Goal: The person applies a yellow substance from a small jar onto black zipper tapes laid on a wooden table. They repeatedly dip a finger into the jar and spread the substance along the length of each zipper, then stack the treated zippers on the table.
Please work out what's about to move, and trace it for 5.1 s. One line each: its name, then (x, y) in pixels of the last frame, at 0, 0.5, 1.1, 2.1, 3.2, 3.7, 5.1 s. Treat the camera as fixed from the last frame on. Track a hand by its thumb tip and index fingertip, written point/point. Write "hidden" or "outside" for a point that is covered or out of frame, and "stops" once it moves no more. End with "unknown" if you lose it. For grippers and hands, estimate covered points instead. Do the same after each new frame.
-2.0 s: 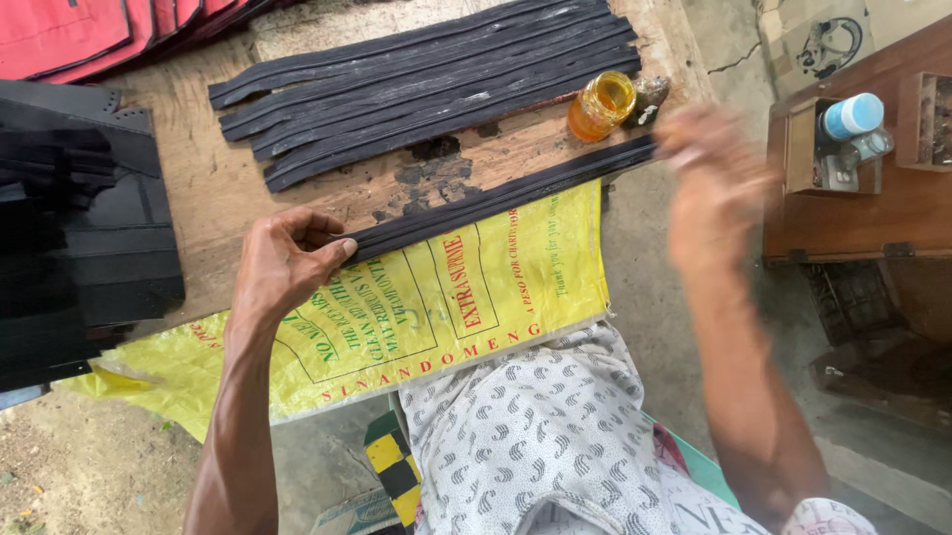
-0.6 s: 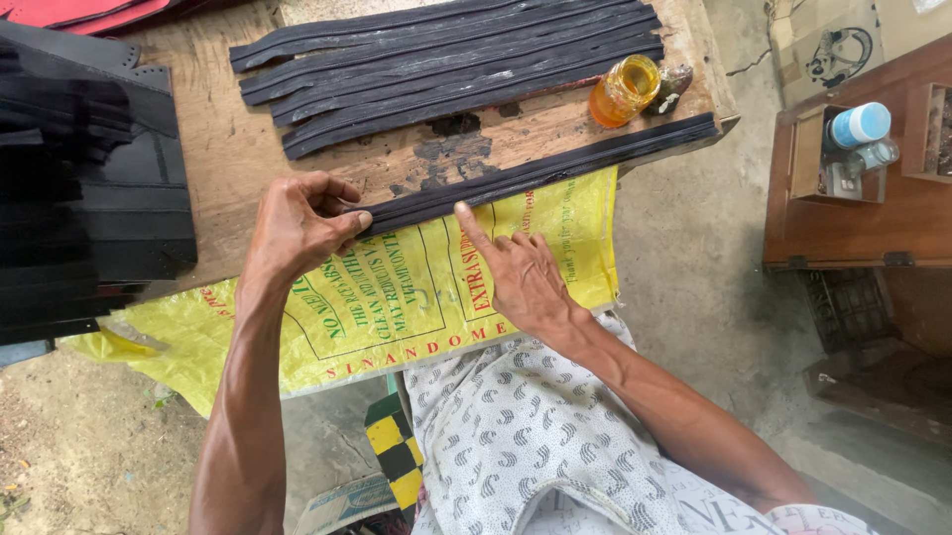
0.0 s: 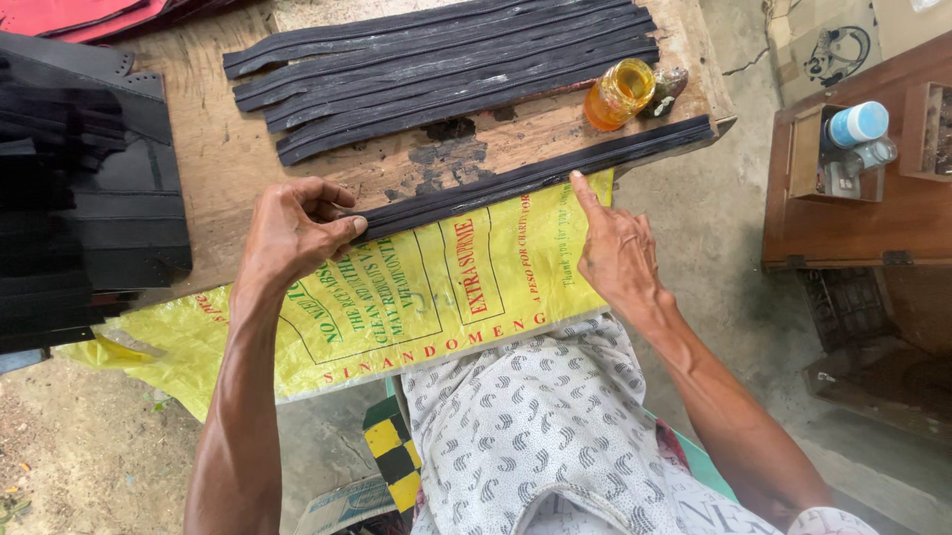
right hand: (600, 240)/(580, 175) (550, 258)/(526, 191) (650, 133)/(619, 122) (654, 117)/(653, 102) (431, 297)/(458, 209) (434, 295)/(400, 232) (546, 210)/(525, 194)

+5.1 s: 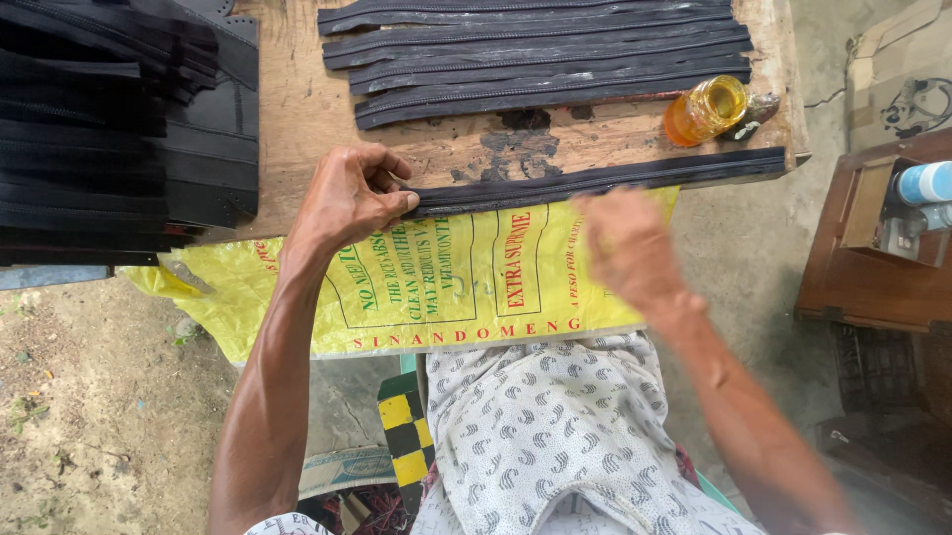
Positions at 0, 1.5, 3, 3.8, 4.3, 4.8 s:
right hand: (599, 219)/(581, 199) (699, 139)/(757, 55) (742, 146)/(715, 127) (781, 124)/(757, 133) (571, 280)/(609, 200) (569, 288)/(564, 207)

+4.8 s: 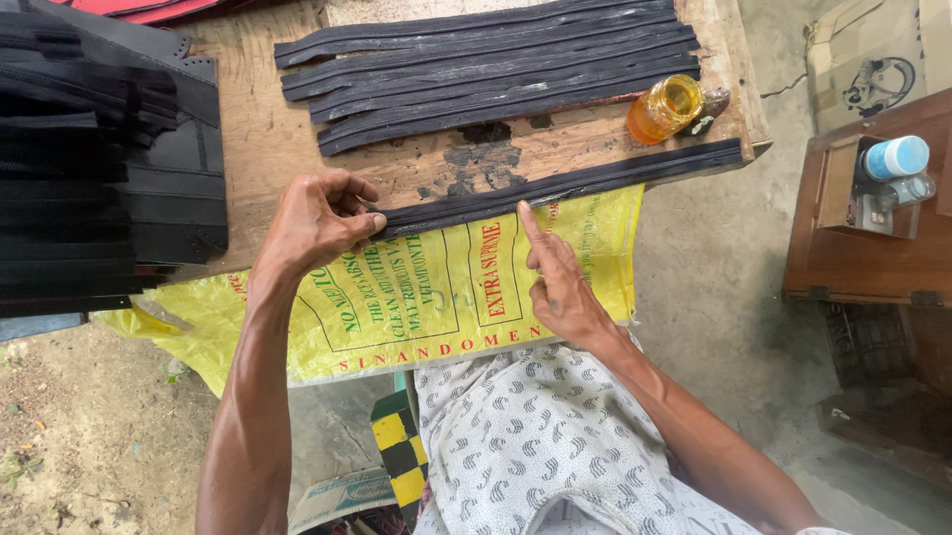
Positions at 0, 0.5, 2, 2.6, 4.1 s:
black zipper tape: (553, 187) (555, 187) (553, 188) (554, 188) (593, 178)
left hand: (379, 221)/(374, 199) (377, 221)/(372, 198) (375, 222)/(371, 201) (375, 219)/(371, 198) (484, 175)/(503, 151)
right hand: (548, 285)/(533, 206) (532, 278)/(499, 217) (562, 254)/(540, 212) (593, 252)/(563, 202) (541, 169)/(585, 12)

